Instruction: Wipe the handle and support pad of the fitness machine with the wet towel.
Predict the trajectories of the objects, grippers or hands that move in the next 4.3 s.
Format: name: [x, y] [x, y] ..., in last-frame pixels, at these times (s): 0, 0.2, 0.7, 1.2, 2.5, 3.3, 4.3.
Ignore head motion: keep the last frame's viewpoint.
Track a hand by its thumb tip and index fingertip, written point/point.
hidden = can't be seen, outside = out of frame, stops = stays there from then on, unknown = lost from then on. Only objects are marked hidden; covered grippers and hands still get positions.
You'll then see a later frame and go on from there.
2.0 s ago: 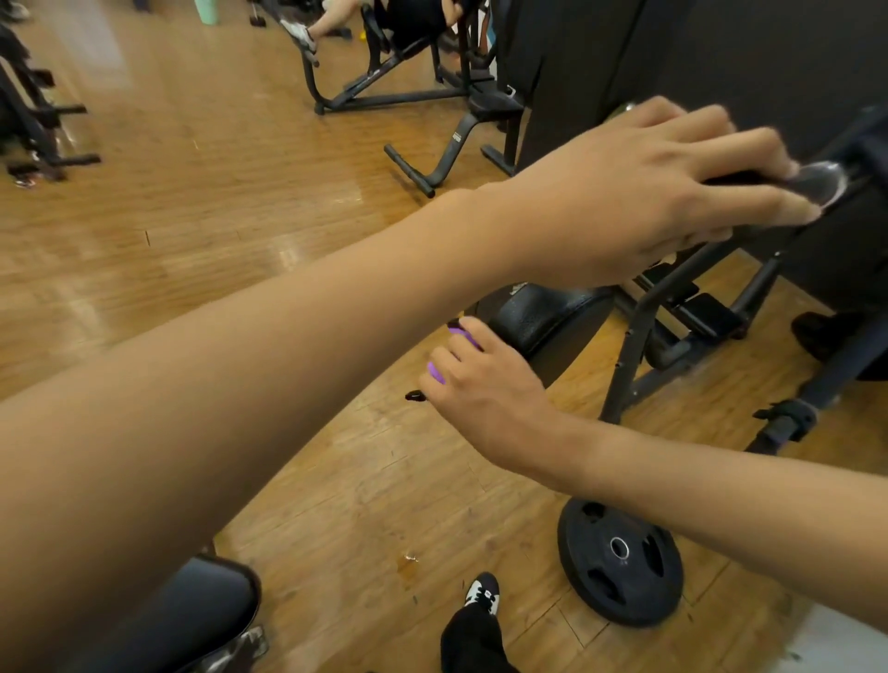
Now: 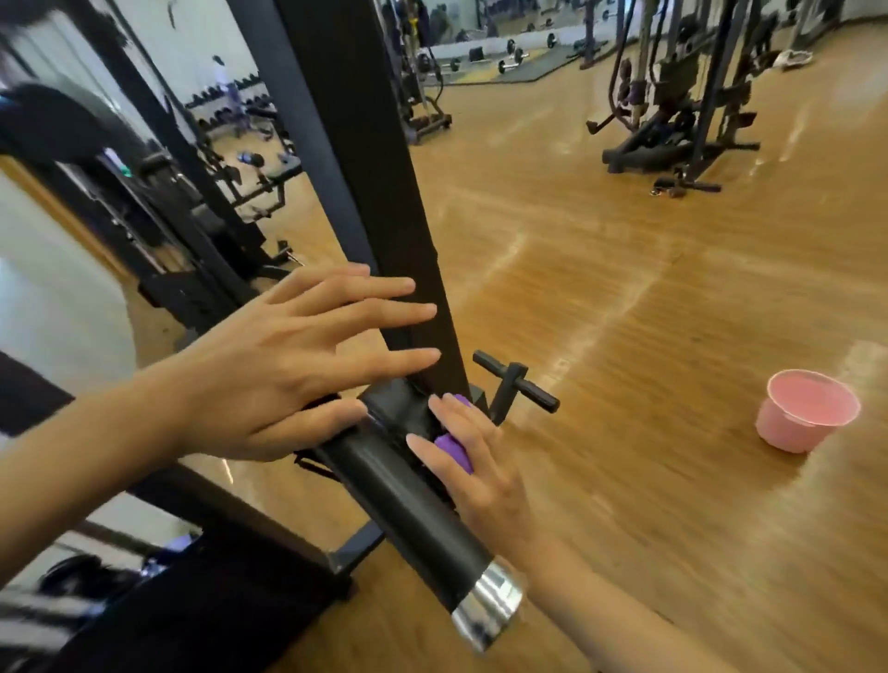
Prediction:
purple and black towel: [455, 444] [438, 438] [418, 410] [377, 424] [431, 419] [418, 415] [414, 401]
left hand: [386, 379]/[436, 333] [381, 368]/[391, 283] [427, 383]/[286, 293] [406, 379]/[277, 310] [473, 402]/[346, 318] [494, 386]/[358, 324] [536, 399]/[391, 304]
right hand: [406, 478]/[414, 427] [404, 461]/[395, 416] [400, 439]/[396, 404] [389, 458]/[362, 418] [456, 489]/[428, 448] [451, 487]/[420, 438] [410, 475]/[401, 430]

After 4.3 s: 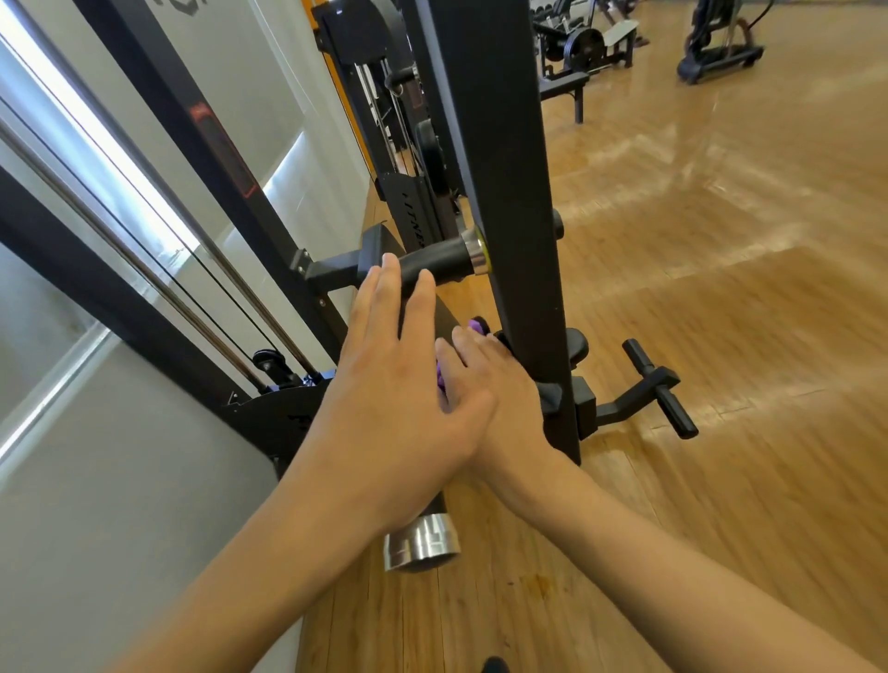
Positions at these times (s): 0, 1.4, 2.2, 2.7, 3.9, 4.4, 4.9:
purple and black towel: [472, 340] [501, 434] [443, 367] [486, 458] [481, 442] [491, 454] [487, 453]
left hand: [483, 367]/[427, 245] [512, 389]/[506, 331] [430, 392]/[459, 381] [492, 470]/[538, 443] [451, 436]/[483, 427] unknown
right hand: [440, 391]/[450, 355] [489, 442]/[473, 416] [439, 367]/[456, 330] [489, 442]/[494, 406] [476, 443]/[492, 417] [483, 457]/[492, 433] [477, 450]/[470, 438]

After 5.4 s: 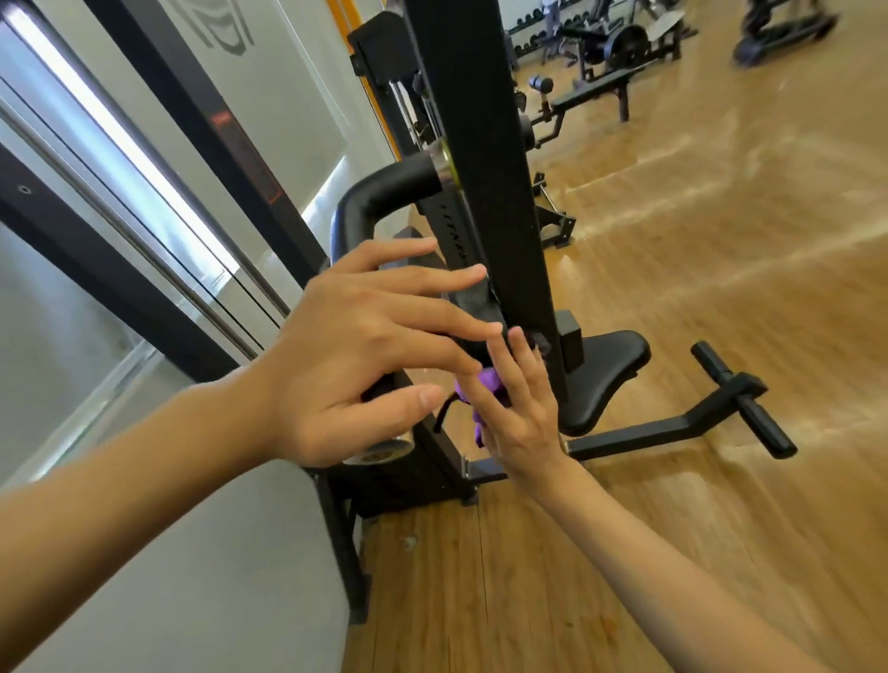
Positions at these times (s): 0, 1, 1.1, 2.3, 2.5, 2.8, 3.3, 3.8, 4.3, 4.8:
purple and black towel: [483, 389] [457, 345] [483, 359] [588, 453] [572, 480] [567, 487] [536, 442] [497, 414] [525, 326] [548, 349]
left hand: [444, 371]/[480, 367] [471, 318]/[479, 260] [475, 323]/[488, 270] [533, 382]/[561, 353] [505, 359]/[535, 347] [475, 357]/[505, 348] [459, 353]/[494, 345] [468, 341]/[505, 338] [471, 314]/[506, 316] [472, 318]/[509, 314]
right hand: [461, 377]/[459, 342] [454, 369]/[444, 331] [467, 393]/[463, 337] [559, 457]/[564, 411] [550, 489]/[535, 468] [547, 490]/[528, 471] [528, 436]/[562, 383] [467, 435]/[494, 387] [462, 324]/[453, 303] [463, 361]/[460, 331]

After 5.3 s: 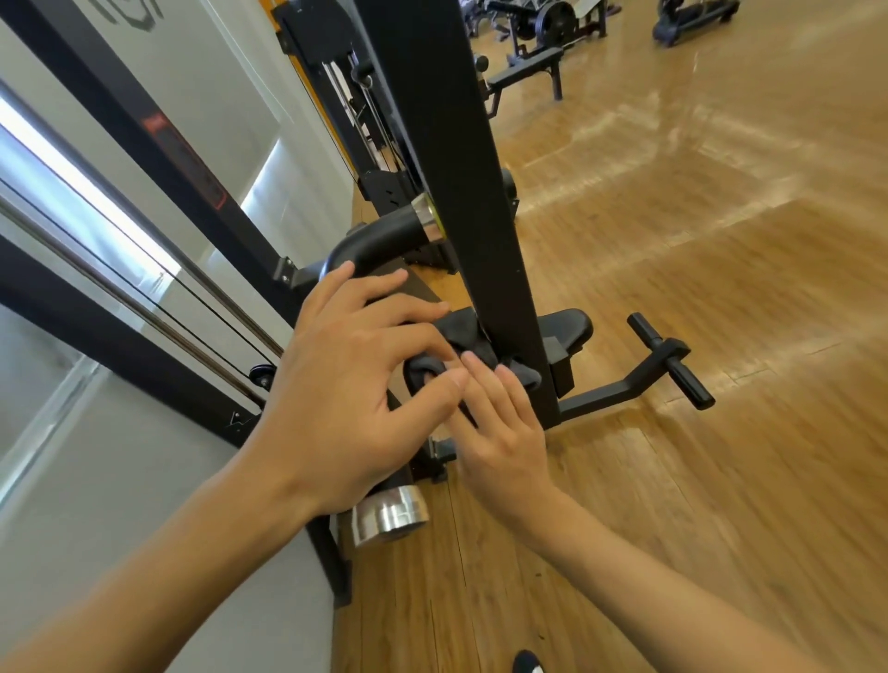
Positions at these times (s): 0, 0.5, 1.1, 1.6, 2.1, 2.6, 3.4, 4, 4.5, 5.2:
purple and black towel: [458, 375] [474, 361] [527, 483] [498, 414] [473, 390] [525, 380] [526, 415] [515, 421] [576, 512] [584, 473]
left hand: [459, 355]/[469, 360] [478, 370]/[495, 367] [496, 405]/[504, 400] [475, 383]/[489, 384] [471, 366]/[490, 368] [453, 371]/[488, 356] [477, 421]/[513, 411] [500, 435]/[536, 424] [525, 457]/[568, 455] [588, 474]/[619, 469]
right hand: [457, 400]/[443, 361] [459, 385]/[446, 352] [513, 483]/[506, 467] [496, 420]/[493, 392] [479, 401]/[470, 370] [449, 385]/[440, 360] [494, 445]/[484, 416] [510, 437]/[503, 397] [560, 519]/[551, 508] [573, 469]/[563, 445]

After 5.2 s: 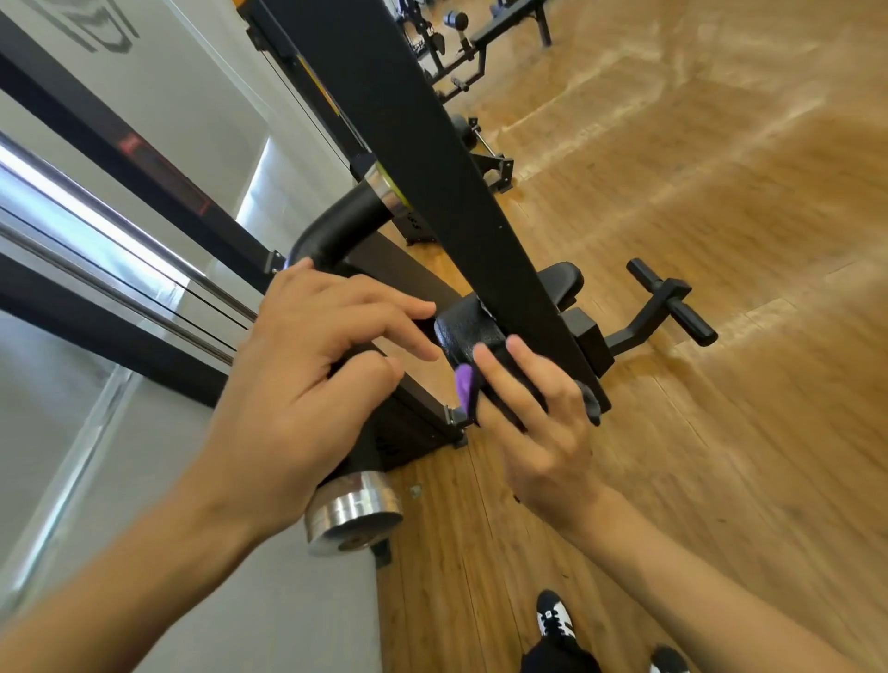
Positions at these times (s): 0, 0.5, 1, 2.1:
purple and black towel: [493, 389] [484, 354] [495, 382] [418, 340]
left hand: [384, 355]/[439, 358] [347, 348]/[392, 348] [347, 338]/[386, 341] [336, 327]/[379, 329]
right hand: [486, 387]/[469, 367] [475, 377]/[472, 355] [494, 392]/[486, 375] [426, 372]/[407, 341]

